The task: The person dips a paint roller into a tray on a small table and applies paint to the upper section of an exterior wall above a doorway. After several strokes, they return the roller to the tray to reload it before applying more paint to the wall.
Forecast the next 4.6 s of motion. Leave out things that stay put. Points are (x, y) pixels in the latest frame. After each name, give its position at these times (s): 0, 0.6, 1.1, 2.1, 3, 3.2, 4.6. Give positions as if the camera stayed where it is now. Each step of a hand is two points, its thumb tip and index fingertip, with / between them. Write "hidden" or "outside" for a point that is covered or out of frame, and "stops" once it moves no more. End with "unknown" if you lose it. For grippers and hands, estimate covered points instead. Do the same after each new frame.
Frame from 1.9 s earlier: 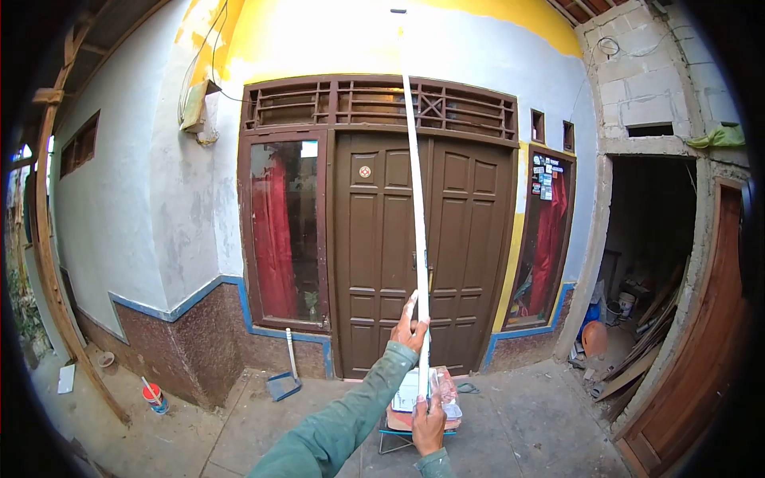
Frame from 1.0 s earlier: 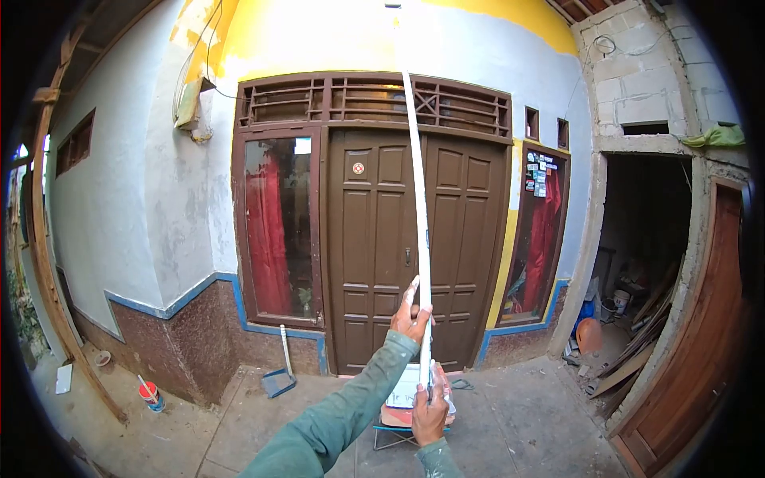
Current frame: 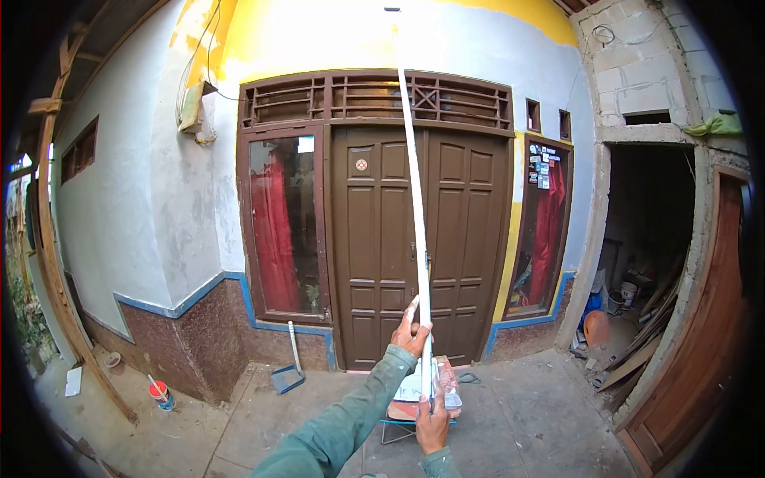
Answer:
paint roller on a long white pole: (418, 215) (415, 240) (410, 255) (405, 274) (404, 270) (404, 266) (390, 251)
left hand: (428, 325)/(414, 299) (422, 371)/(411, 349) (419, 400)/(412, 388) (413, 410)/(424, 420) (406, 400)/(419, 412) (405, 400)/(415, 409) (395, 453)/(388, 454)
right hand: (425, 398)/(436, 380) (421, 439)/(434, 422) (415, 465)/(421, 456) outside (412, 468)/(418, 465) (423, 409)/(427, 403) (390, 250)/(396, 233)

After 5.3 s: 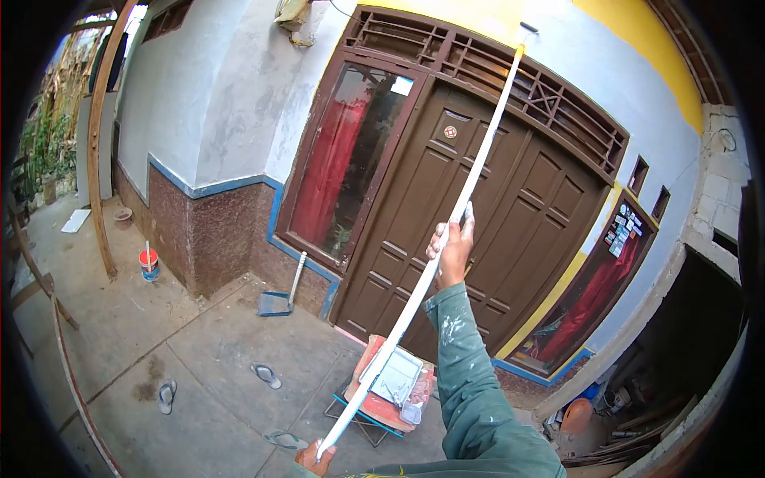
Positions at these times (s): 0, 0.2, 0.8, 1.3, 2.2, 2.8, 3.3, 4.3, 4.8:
paint roller on a long white pole: (454, 221) (461, 219) (455, 237) (455, 251) (469, 209) (460, 226) (444, 248) (445, 255) (444, 257)
left hand: (333, 448)/(328, 443) (350, 437)/(345, 426) (342, 457)/(338, 451) (347, 456)/(338, 450) (370, 406)/(367, 377) (339, 444)/(329, 418) (322, 462)/(315, 444) (319, 473)/(310, 465) (319, 474)/(311, 464)
right hand: (453, 222)/(467, 204) (474, 189)/(483, 175) (458, 227)/(470, 209) (473, 207)/(482, 191) (486, 151)/(495, 141) (459, 217)/(471, 202) (431, 268)/(447, 251) (423, 301)/(435, 285) (424, 304)/(436, 288)

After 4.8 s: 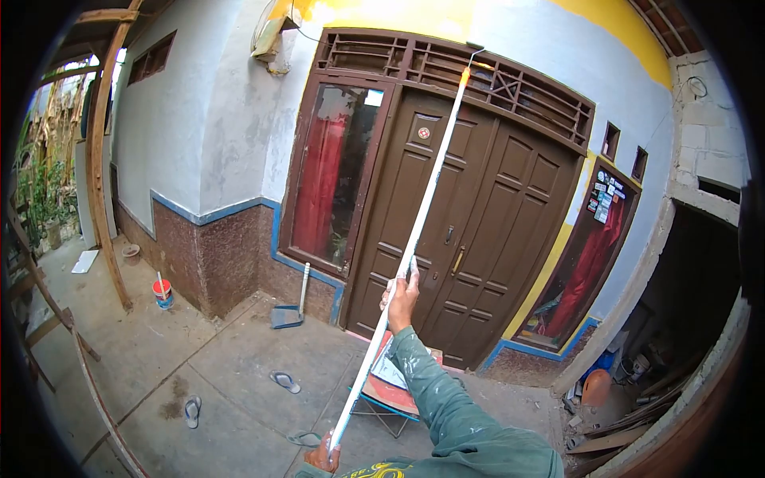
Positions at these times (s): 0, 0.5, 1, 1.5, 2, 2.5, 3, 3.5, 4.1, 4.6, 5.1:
paint roller on a long white pole: (415, 235) (416, 237) (425, 212) (442, 151) (455, 111) (463, 119) (447, 175) (456, 166) (473, 140) (471, 156) (456, 192)
left hand: (335, 450)/(327, 440) (336, 450)/(330, 445) (357, 410)/(348, 390) (381, 327)/(371, 304) (401, 277)/(389, 242) (404, 318)/(393, 278) (370, 410)/(363, 401) (379, 398)/(370, 374) (418, 326)/(409, 298) (419, 341)/(411, 315) (392, 400)/(386, 391)
right hand: (401, 274)/(411, 261) (401, 276)/(411, 262) (425, 214)/(435, 200) (427, 189)/(436, 174) (444, 137)/(449, 126) (461, 120)/(464, 111) (437, 216)/(443, 200) (449, 198)/(454, 181) (474, 141)/(476, 131) (469, 171)/(472, 159) (444, 240)/(449, 226)

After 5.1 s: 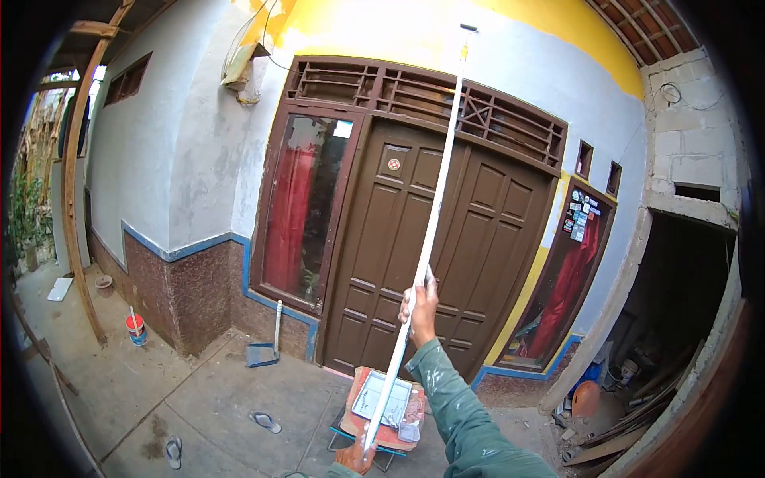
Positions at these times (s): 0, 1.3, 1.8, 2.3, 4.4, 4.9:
paint roller on a long white pole: (430, 233) hidden hidden (413, 260) hidden (350, 275)

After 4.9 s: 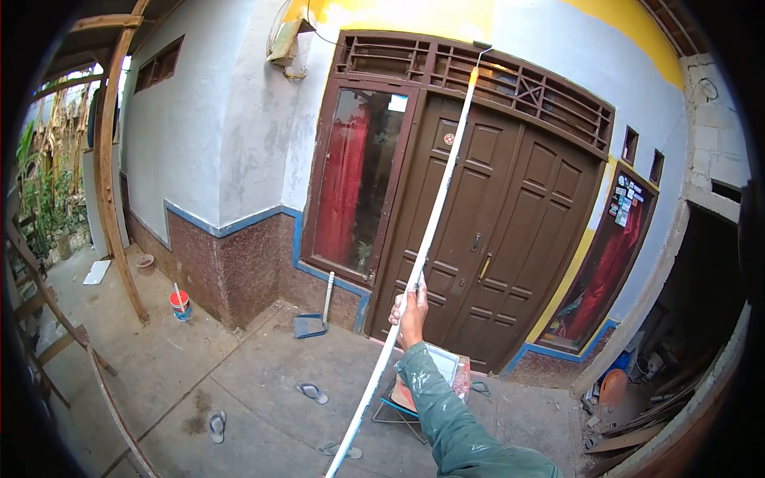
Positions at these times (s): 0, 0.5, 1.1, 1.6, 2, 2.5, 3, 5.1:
paint roller on a long white pole: (424, 249) (423, 249) (418, 247) (414, 242) (422, 234) (425, 247) (437, 221) (443, 258)
left hand: outside outside/(321, 477) (321, 477)/(312, 472) (320, 470)/(312, 470) (334, 460)/(325, 457) outside/(326, 477) (356, 445)/(347, 441) outside
right hand: (411, 288)/(418, 274) (410, 286)/(418, 272) (407, 278)/(413, 265) (406, 262)/(410, 251) (408, 276)/(411, 262) (396, 333)/(401, 320) (429, 247)/(430, 236) (414, 351)/(419, 337)

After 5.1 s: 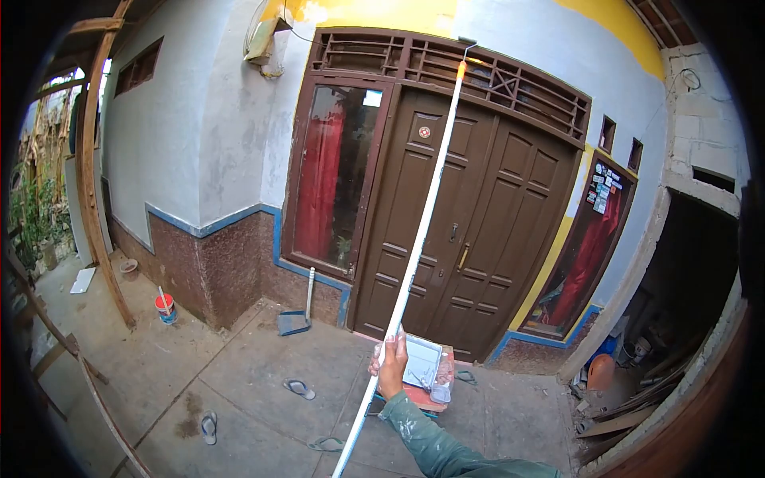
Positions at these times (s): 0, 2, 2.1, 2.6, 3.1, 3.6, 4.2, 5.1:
paint roller on a long white pole: (417, 247) hidden (403, 239) (405, 218) (409, 188) (412, 164) (419, 126) (415, 141)

